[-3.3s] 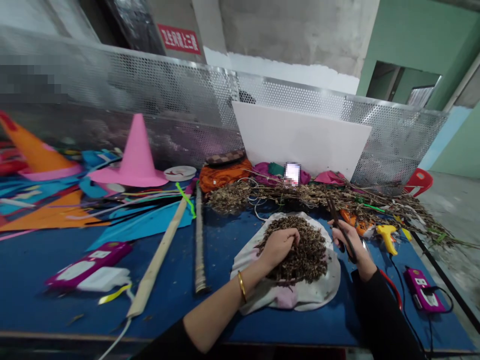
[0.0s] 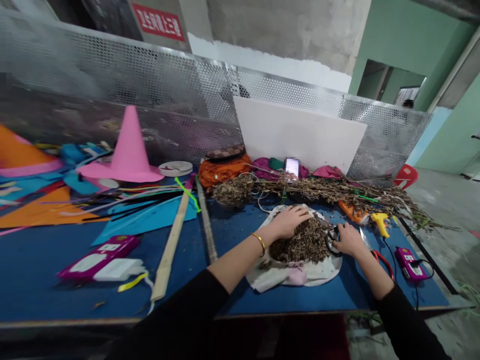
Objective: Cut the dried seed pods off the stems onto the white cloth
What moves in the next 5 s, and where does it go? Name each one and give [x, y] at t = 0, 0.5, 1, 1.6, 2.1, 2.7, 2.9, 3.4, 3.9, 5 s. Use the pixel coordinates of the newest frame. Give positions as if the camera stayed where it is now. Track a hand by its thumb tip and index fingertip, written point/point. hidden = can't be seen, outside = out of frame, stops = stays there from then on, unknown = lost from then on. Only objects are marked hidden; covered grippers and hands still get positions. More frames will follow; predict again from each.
black scissors: [332, 236] [332, 233] [331, 225] [323, 225] [330, 218] [328, 217] [328, 218] [327, 220] [321, 222] [320, 223]
left hand: [294, 226]/[313, 218] [288, 229]/[294, 225] [285, 229]/[292, 217] [301, 229]/[292, 209] [307, 218]/[304, 218] [292, 244]/[299, 225] [302, 235]/[295, 220] [291, 213]/[296, 205] [282, 203]/[283, 217] [292, 213]/[291, 210]
right hand: [335, 241]/[338, 229] [337, 243]/[337, 229] [341, 235]/[340, 225] [329, 238]/[325, 223] [331, 230]/[330, 217] [331, 230]/[330, 219] [331, 230]/[330, 219] [329, 231]/[327, 221] [324, 236]/[325, 224] [323, 237]/[324, 224]

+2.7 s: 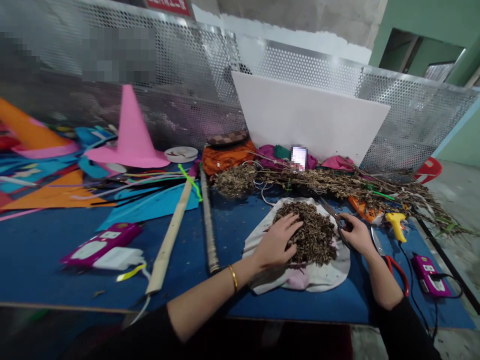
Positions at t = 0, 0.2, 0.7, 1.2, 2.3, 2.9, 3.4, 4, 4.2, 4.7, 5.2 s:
black scissors: [337, 218] [337, 219] [335, 222] [330, 225] stops
left hand: [295, 243]/[304, 223] [306, 234]/[300, 216] [295, 209]/[301, 201] [285, 198]/[287, 213] [296, 210]/[295, 206] [291, 201]/[289, 220] [293, 203]/[292, 220] [292, 206]/[285, 224] [291, 205]/[286, 224] [299, 210]/[302, 204] [299, 210]/[306, 214]
right hand: [340, 229]/[339, 216] [339, 230]/[338, 217] [337, 231]/[335, 218] [331, 236]/[332, 222] stops

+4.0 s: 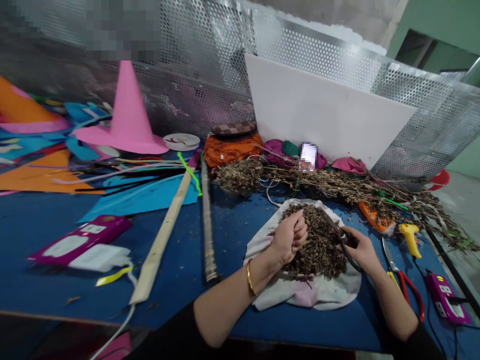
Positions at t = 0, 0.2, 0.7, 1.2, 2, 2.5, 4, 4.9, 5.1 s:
black scissors: [342, 238] [342, 238] [341, 237] [342, 237] [341, 238] [342, 237] [334, 244] stops
left hand: [304, 211]/[294, 230] [302, 209]/[295, 230] [311, 215]/[314, 209] [310, 215]/[317, 220] [317, 218]/[313, 233] [319, 221]/[320, 227] [320, 232]/[318, 229] [321, 235]/[319, 234] [321, 236]/[320, 235]
right hand: [339, 246]/[339, 231] [338, 246]/[339, 230] [338, 245]/[339, 230] [338, 245]/[339, 230] [338, 245]/[340, 230] [339, 245]/[340, 230] [334, 260]/[334, 239] [335, 257]/[331, 240] [342, 258]/[332, 242]

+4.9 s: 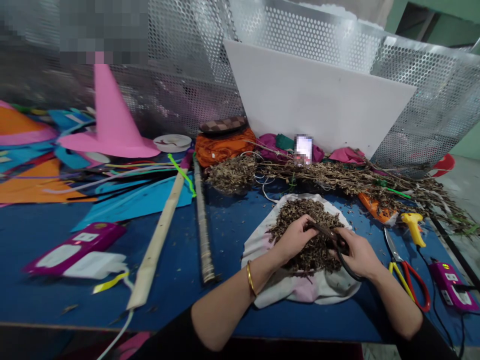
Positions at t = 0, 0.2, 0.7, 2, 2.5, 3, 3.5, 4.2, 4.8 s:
left hand: [320, 229]/[318, 229] [319, 230]/[318, 229] [319, 228]/[320, 225] [318, 228]/[315, 222] [317, 229]/[315, 224] [318, 232]/[319, 227] [317, 226]/[312, 206] [317, 224]/[318, 219] [316, 229]/[318, 229]

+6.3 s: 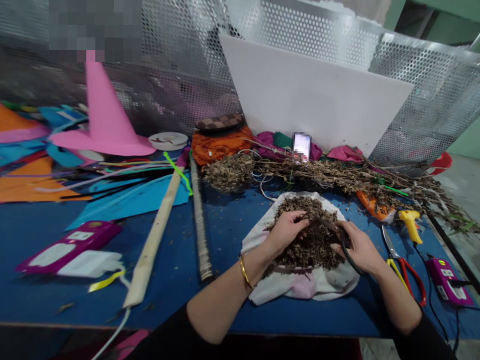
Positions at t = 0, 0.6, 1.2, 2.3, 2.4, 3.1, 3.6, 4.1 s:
left hand: [314, 221]/[314, 223] [315, 225]/[313, 230] [315, 229]/[318, 230] [317, 233]/[320, 235] [316, 232]/[318, 235] [313, 223]/[310, 215] [314, 223]/[312, 219] [317, 225]/[312, 224]
right hand: [335, 245]/[334, 227] [339, 246]/[332, 234] [339, 248]/[331, 234] [334, 246]/[331, 234] [336, 247]/[331, 234] [330, 248]/[332, 226] [331, 244]/[336, 236] [338, 247]/[332, 237]

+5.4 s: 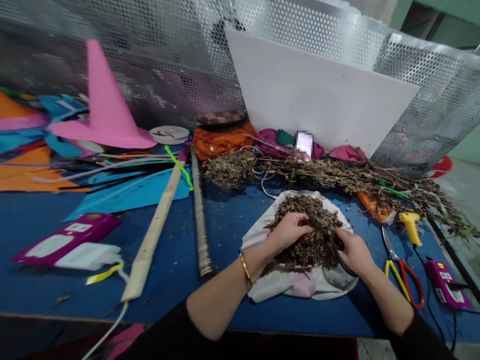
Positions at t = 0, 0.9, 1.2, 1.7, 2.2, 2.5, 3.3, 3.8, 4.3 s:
left hand: [316, 230]/[315, 229] [313, 222]/[309, 217] [316, 224]/[308, 221] [316, 225]/[309, 222] [316, 226]/[312, 224] [320, 229]/[313, 226] [317, 230]/[312, 227] [320, 232]/[313, 229] [311, 218]/[308, 211]

